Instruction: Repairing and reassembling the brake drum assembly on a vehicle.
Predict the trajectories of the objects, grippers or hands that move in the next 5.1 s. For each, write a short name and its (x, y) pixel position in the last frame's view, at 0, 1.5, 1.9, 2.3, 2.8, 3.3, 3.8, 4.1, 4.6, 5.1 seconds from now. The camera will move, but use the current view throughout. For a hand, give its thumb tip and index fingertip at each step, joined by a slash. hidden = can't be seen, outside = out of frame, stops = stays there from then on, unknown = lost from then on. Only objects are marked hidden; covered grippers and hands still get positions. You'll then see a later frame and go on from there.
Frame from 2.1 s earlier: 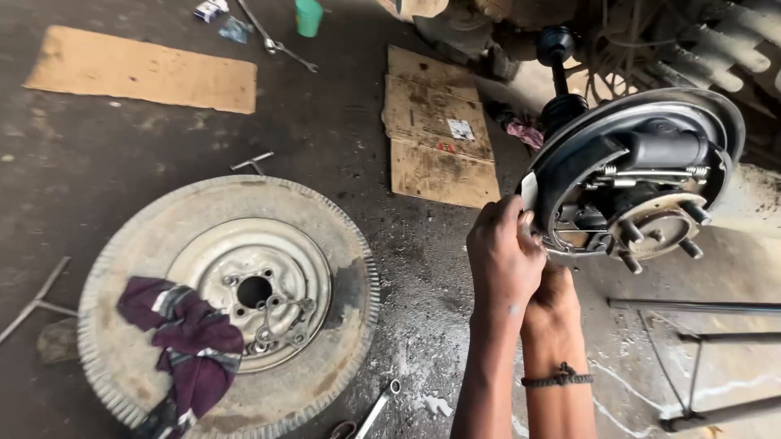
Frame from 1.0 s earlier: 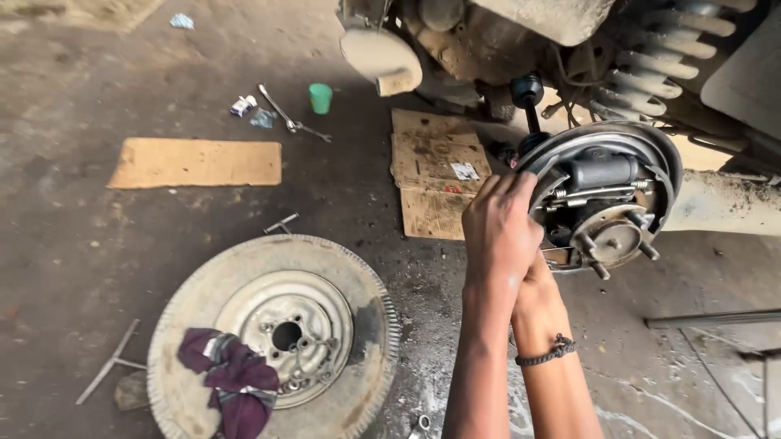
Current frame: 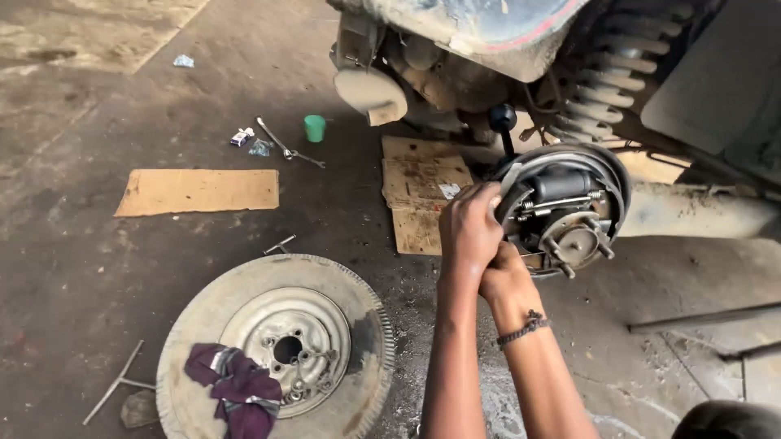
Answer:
strip of grey sandpaper: (506, 183) (497, 220) (496, 215) (489, 222) (495, 203) (505, 197) (515, 190) (519, 195) (508, 187) (515, 198)
left hand: (491, 213)/(502, 191) (489, 226)/(494, 229) (489, 237)/(496, 224) (484, 225)/(487, 213) (488, 231)/(493, 219) (537, 259)/(546, 239) (503, 201)/(500, 200) (507, 204)/(504, 204) (502, 186)/(496, 184) (495, 203)/(499, 190)
right hand: (475, 262)/(482, 254) (511, 201)/(504, 195) (509, 201)/(498, 199) (513, 214)/(477, 195) (516, 188)/(503, 188) (613, 232)/(595, 210) (532, 178)/(529, 160) (538, 191)/(541, 172) (520, 186)/(536, 179) (526, 207)/(535, 197)

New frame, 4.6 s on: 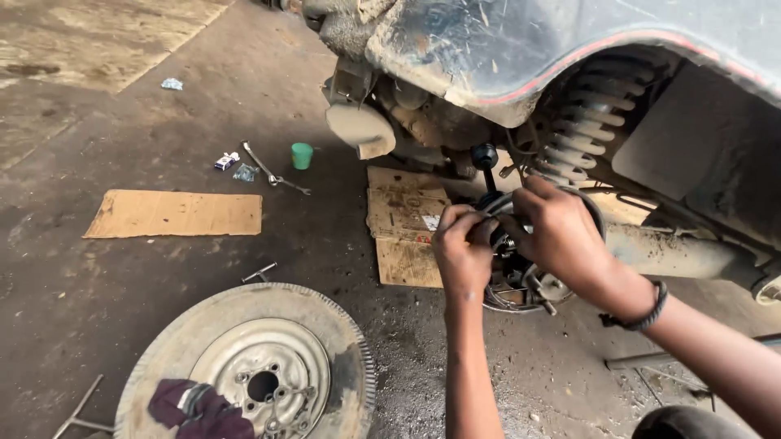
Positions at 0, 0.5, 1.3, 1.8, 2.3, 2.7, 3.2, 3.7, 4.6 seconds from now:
strip of grey sandpaper: (492, 219) (498, 231) (507, 211) (519, 215) (507, 212) (494, 218) (502, 208) (493, 239) (503, 224)
left hand: (485, 218)/(480, 215) (478, 234)/(483, 222) (495, 242)/(495, 224) (507, 241)/(505, 227) (493, 237)/(494, 227) (490, 251)/(489, 235) (497, 245)/(495, 224) (486, 252)/(486, 236) (481, 234)/(489, 222)
right hand: (503, 220)/(519, 214) (509, 240)/(518, 231) (521, 220)/(523, 206) (532, 219)/(524, 203) (522, 218)/(511, 205) (516, 225)/(509, 216) (530, 227)/(510, 209) (513, 246)/(502, 228) (517, 223)/(515, 210)

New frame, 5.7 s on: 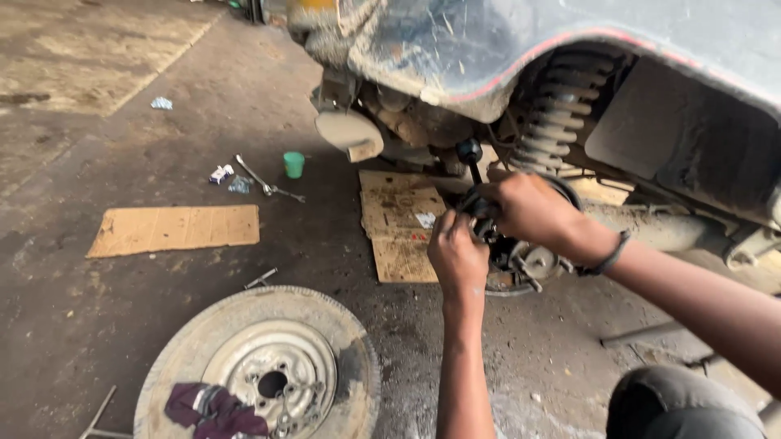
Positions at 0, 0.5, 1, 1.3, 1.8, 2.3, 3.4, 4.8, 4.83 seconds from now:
strip of grey sandpaper: (481, 210) (494, 204) (478, 254) (464, 264) (476, 214) (478, 212) (478, 226) (461, 264) (461, 265)
left hand: (465, 231)/(467, 218) (488, 235)/(486, 218) (469, 253)/(469, 240) (444, 260)/(457, 271) (462, 225)/(467, 219) (473, 222)/(472, 216) (465, 243)/(468, 226) (459, 264)/(460, 257) (460, 264)/(462, 258)
right hand: (493, 209)/(477, 196) (518, 220)/(497, 197) (512, 265)/(494, 243) (489, 298)/(484, 284) (480, 221)/(472, 189) (486, 215)/(478, 205) (486, 218)/(472, 212) (462, 247)/(462, 246) (462, 247)/(462, 247)

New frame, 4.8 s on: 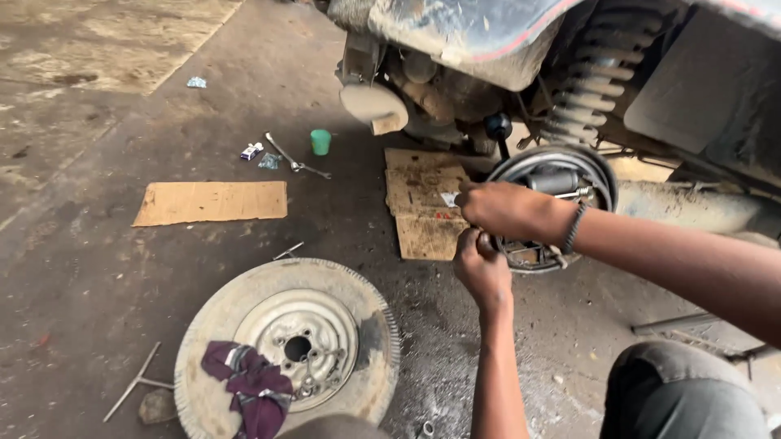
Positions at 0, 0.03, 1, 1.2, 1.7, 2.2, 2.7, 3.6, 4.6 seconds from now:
strip of grey sandpaper: (484, 237) (485, 237) (481, 239) (493, 226) (489, 237) (508, 274) (534, 290) (541, 164) (541, 170)
left hand: (483, 236)/(484, 229) (484, 237)/(486, 230) (481, 243)/(484, 239) (487, 233)/(485, 221) (489, 235)/(487, 230) (498, 262)/(503, 258) (511, 266)/(501, 256) (540, 148)/(523, 143) (535, 161)/(522, 157)
right hand: (486, 219)/(486, 219) (486, 220)/(486, 220) (485, 223)/(490, 221) (486, 212)/(480, 207) (487, 220)/(488, 220) (485, 244)/(484, 241) (497, 274)/(496, 271) (555, 169)/(559, 162) (554, 173)/(562, 169)

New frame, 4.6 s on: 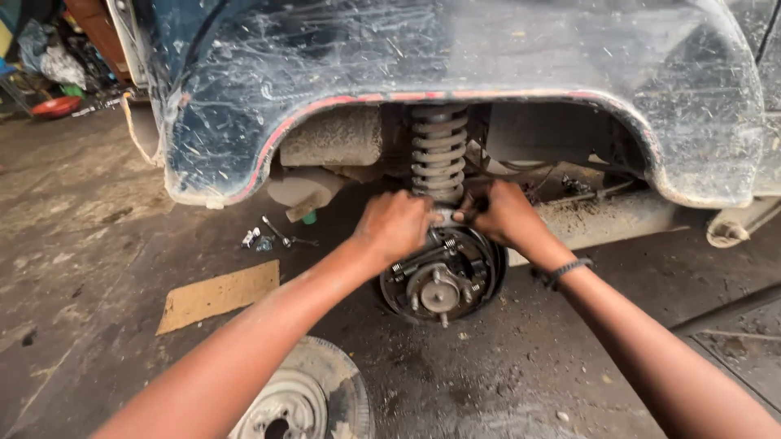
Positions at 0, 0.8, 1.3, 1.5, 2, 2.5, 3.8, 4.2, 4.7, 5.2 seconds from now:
left hand: (428, 214)/(422, 210) (428, 216)/(425, 215) (416, 222)/(421, 219) (414, 212)/(422, 211) (424, 218)/(424, 217) (422, 218)/(425, 219) (424, 223)/(416, 218) (418, 218)/(408, 219) (418, 237)/(409, 235) (420, 229)/(421, 224)
right hand: (460, 215)/(469, 208) (470, 208)/(473, 196) (466, 227)/(477, 218) (463, 214)/(476, 212) (465, 224)/(482, 222) (465, 225)/(484, 222) (450, 222)/(466, 214) (453, 223)/(461, 215) (454, 230)/(466, 223) (460, 232)/(471, 220)

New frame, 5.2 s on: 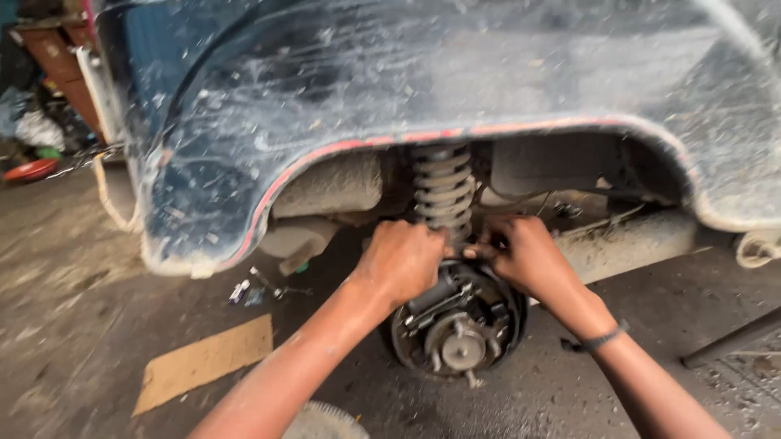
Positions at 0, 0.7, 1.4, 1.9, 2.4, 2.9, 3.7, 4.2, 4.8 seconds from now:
strip of grey sandpaper: (456, 249) (472, 255) (468, 264) (478, 261) (463, 259) (460, 262) (452, 246) (466, 257) (483, 243)
left hand: (431, 251)/(431, 246) (437, 263)/(454, 247) (451, 249)/(456, 246) (462, 259)/(451, 253) (433, 256)/(436, 252) (428, 264)/(431, 256) (421, 255)/(424, 246) (434, 252)/(440, 244) (473, 242)/(461, 233)
right hand: (474, 252)/(484, 238) (486, 256)/(495, 248) (480, 262)/(487, 253) (494, 261)/(508, 264) (478, 267)/(489, 259) (476, 265)/(475, 249) (474, 254)/(474, 244) (485, 265)/(482, 244) (491, 260)/(493, 242)

